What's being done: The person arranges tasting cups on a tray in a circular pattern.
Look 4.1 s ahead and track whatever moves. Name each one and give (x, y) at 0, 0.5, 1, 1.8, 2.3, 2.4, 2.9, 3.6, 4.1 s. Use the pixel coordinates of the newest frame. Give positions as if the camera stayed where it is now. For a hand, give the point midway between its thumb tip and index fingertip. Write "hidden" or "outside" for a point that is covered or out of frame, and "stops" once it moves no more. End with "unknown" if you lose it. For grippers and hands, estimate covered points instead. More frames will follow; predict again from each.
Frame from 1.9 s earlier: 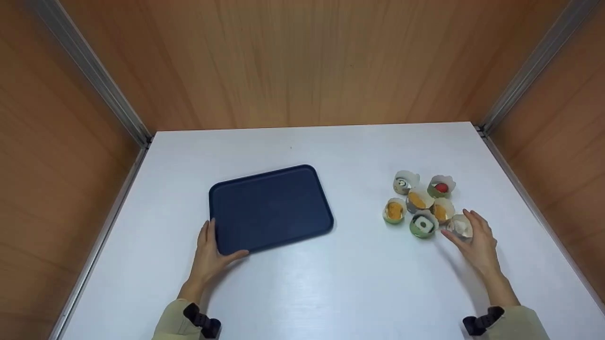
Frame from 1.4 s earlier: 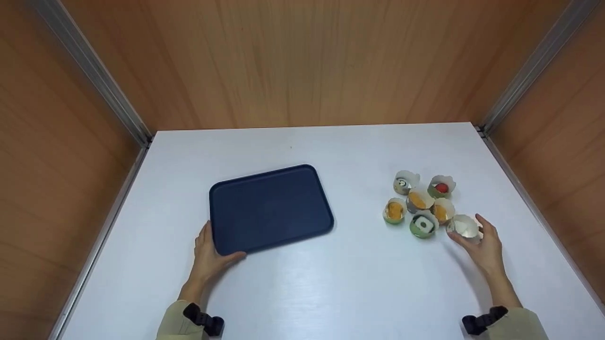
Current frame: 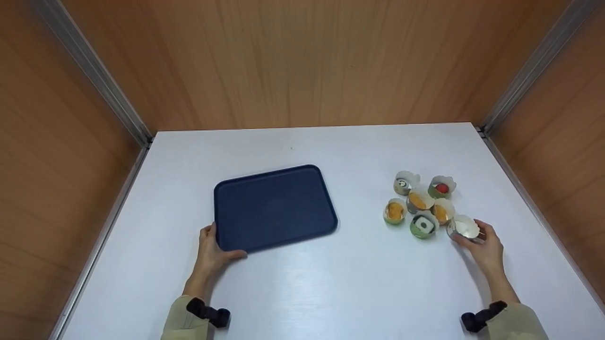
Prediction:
dark blue tray: (274, 208) (285, 207) (294, 207) (307, 208) (315, 208) (315, 208) (320, 208) stops
paper cup with white contents: (463, 228) (467, 228) (469, 229) (469, 229) (468, 229) (468, 229) (462, 226) (444, 222) (423, 221)
left hand: (226, 237) (236, 234) (244, 232) (257, 229) (264, 228) stops
right hand: (461, 228) (465, 229) (467, 230) (467, 231) (466, 231) (466, 230) (460, 228) (440, 225) (421, 222)

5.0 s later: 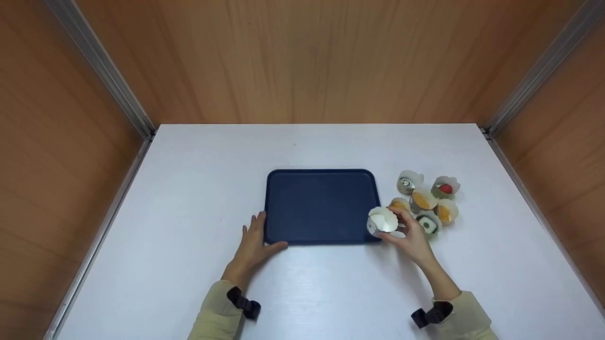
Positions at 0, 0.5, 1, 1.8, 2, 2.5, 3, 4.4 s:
paper cup with white contents: hidden (363, 222) (346, 221) (323, 224) (318, 223) (309, 223) stops

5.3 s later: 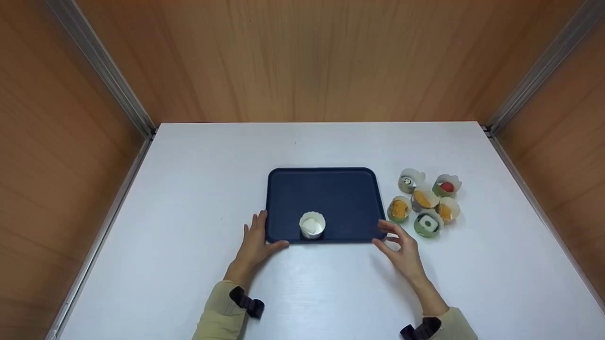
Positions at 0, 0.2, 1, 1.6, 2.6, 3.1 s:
right hand: (372, 231) (381, 231) (420, 227) (434, 223) (427, 221) (426, 221)

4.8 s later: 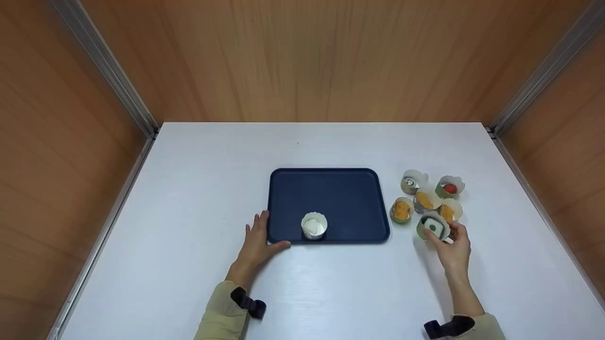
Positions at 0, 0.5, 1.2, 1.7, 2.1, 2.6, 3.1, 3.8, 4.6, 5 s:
green paper cup with sushi roll: (433, 226) (422, 221) (395, 211) (373, 204) (356, 199) (337, 196) (322, 194) (309, 196) (304, 202) (304, 204)
right hand: (431, 224) (420, 221) (391, 210) (370, 203) (352, 198) (333, 196) (317, 193) (304, 196) (299, 202) (300, 204)

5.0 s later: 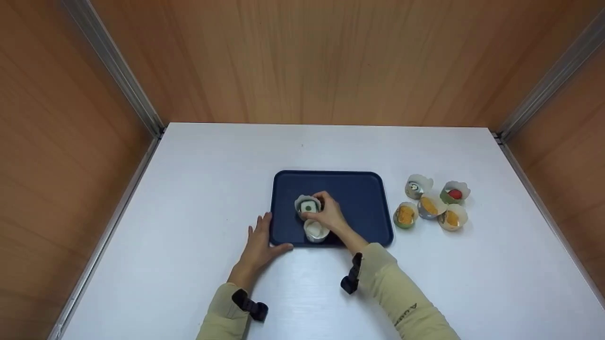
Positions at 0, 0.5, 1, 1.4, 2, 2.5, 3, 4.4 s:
right hand: (303, 206) (302, 207) (304, 205) (311, 205) (329, 210) (347, 218) (366, 224) (407, 222)

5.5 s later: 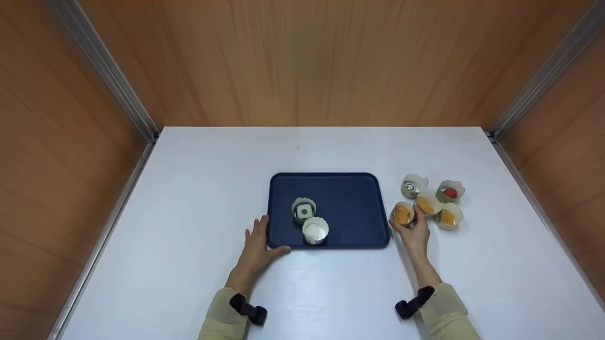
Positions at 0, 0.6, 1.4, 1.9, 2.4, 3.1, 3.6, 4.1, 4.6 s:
green paper cup with orange food: (402, 214) (402, 213) (384, 199) (366, 193) (348, 188) (326, 184) (318, 183) (313, 184) (310, 184)
right hand: (399, 213) (398, 212) (379, 199) (361, 193) (343, 189) (321, 185) (313, 183) (308, 184) (305, 184)

